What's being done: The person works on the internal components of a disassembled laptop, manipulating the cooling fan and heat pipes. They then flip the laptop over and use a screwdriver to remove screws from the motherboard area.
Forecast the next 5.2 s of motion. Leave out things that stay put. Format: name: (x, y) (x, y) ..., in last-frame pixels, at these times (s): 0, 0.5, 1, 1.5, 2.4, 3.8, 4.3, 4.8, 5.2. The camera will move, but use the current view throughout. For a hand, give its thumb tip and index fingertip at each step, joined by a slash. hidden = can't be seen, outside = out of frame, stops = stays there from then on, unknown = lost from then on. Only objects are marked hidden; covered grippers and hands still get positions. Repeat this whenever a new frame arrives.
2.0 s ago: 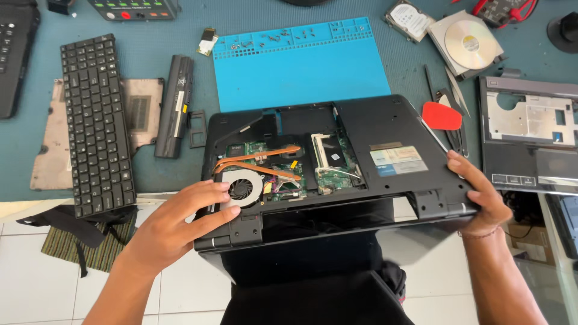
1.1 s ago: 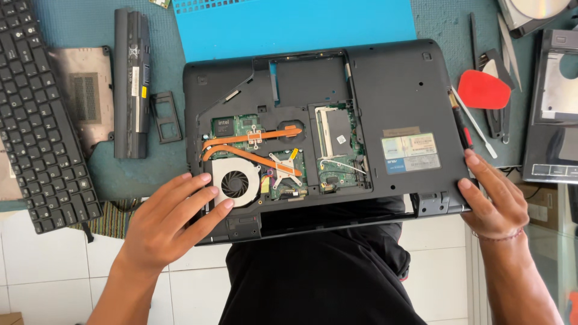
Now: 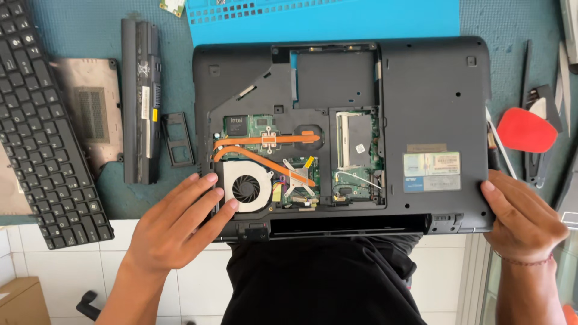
left hand: (225, 200)/(234, 203) (224, 189)/(233, 191) (213, 195)/(225, 206) (222, 196)/(227, 211) (223, 198)/(228, 210) (261, 183)/(259, 180) (232, 199)/(229, 153) (270, 194)/(253, 147) (260, 204)/(247, 156)
right hand: (500, 181)/(485, 185) (492, 177)/(470, 183) (487, 189)/(468, 185) (486, 189)/(463, 181) (491, 186)/(464, 182) (304, 202)/(301, 195) (296, 185)/(295, 172) (295, 182)/(292, 170) (298, 182)/(295, 176)

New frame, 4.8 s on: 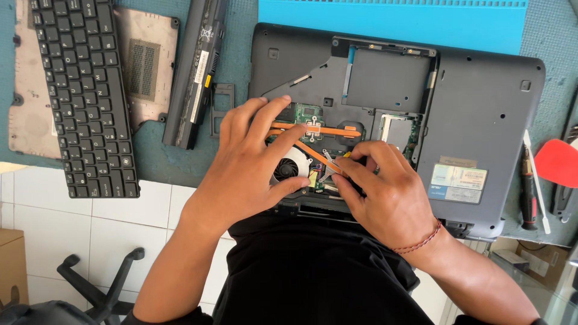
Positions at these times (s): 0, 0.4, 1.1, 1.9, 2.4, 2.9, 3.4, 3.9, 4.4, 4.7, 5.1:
black laptop with open underside: (383, 131) (383, 131) (383, 131) (381, 136) (384, 138) (384, 141) (385, 144) (385, 146) (385, 147) (387, 149) (386, 142)
cooling fan with copper heat pipes: (303, 147) (303, 146) (306, 146) (303, 154) (304, 157) (301, 165) (296, 169) (295, 173) (293, 171) (296, 171) (301, 166)
left hand: (310, 180)/(304, 131) (297, 188)/(296, 138) (253, 189)/(235, 179) (247, 205)/(242, 187) (249, 202)/(244, 184) (250, 201)/(252, 194) (254, 205)/(249, 178) (248, 191)/(258, 169) (247, 203)/(257, 158) (252, 197)/(258, 163) (286, 200)/(258, 165)
right hand: (336, 173)/(337, 160) (338, 173)/(337, 167) (387, 159)/(389, 148) (353, 174)/(354, 135) (359, 175)/(365, 136) (292, 202)/(291, 172) (282, 215)/(278, 166) (280, 211)/(274, 169) (284, 214)/(276, 169) (292, 215)/(275, 169) (334, 186)/(326, 168)

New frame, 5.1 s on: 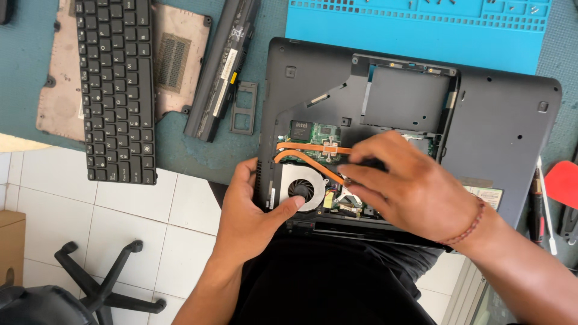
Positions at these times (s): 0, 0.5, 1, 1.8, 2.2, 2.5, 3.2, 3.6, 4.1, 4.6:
left hand: (299, 198)/(273, 162) (300, 197)/(272, 161) (299, 194)/(272, 156) (295, 204)/(276, 154) stops
right hand: (348, 186)/(342, 169) (358, 194)/(358, 185) (350, 209)/(360, 206) (351, 218)/(351, 215) (360, 214)/(341, 209) (357, 207)/(354, 198) (358, 213)/(348, 209) (345, 213)/(347, 220) (363, 205)/(355, 221) (355, 199)/(354, 200)

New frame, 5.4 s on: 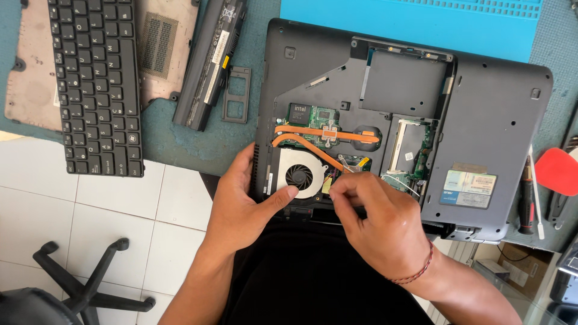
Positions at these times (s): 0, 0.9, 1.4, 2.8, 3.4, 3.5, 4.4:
short black cable with connector: (338, 190) (337, 185) (350, 180) (342, 186) (338, 190) (337, 191) (341, 192)
left hand: (294, 187)/(273, 139) (294, 187)/(271, 140) (294, 187)/(271, 142) (296, 182)/(268, 140) (312, 189)/(269, 142) (313, 189)/(270, 145) (315, 183)/(255, 140)
right hand: (343, 188)/(341, 193) (341, 184)/(336, 184) (360, 171)/(357, 169) (344, 200)/(336, 189) (349, 195)/(339, 184) (351, 197)/(338, 191) (362, 183)/(362, 172)

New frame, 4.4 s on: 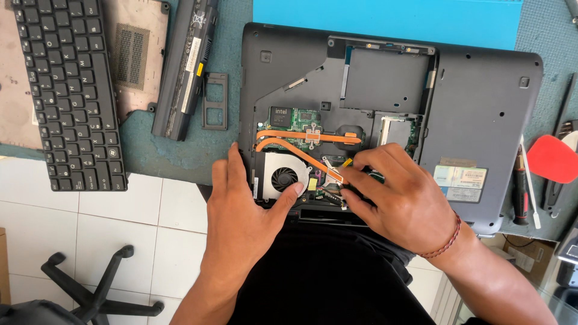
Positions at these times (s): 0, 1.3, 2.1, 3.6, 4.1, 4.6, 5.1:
left hand: (298, 186)/(236, 145) (300, 184)/(236, 143) (302, 187)/(242, 146) (289, 176)/(234, 135) (280, 186)/(258, 141) (281, 186)/(257, 141) (311, 187)/(317, 142)
right hand: (344, 184)/(344, 173) (444, 205)/(511, 164) (459, 212)/(513, 171) (421, 211)/(470, 177) (436, 190)/(481, 157) (314, 181)/(329, 135) (334, 176)/(348, 129)

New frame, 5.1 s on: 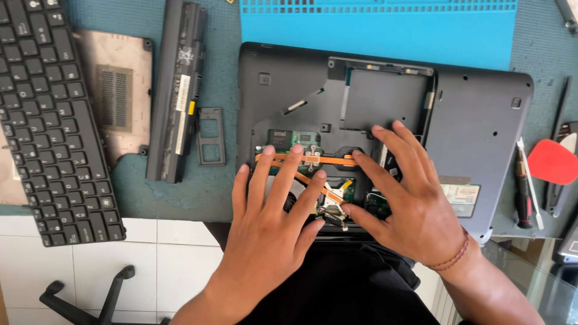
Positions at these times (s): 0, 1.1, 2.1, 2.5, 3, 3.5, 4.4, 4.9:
left hand: (321, 218)/(324, 174) (261, 204)/(256, 178) (267, 203)/(258, 177) (283, 204)/(273, 180) (307, 202)/(301, 170) (310, 199)/(300, 168) (309, 198)/(306, 169) (312, 201)/(307, 172)
right hand: (344, 204)/(354, 156) (347, 204)/(353, 159) (347, 203)/(349, 162) (348, 201)/(353, 159) (347, 200)/(356, 158) (347, 196)/(356, 155) (348, 198)/(358, 157) (373, 191)/(383, 155)

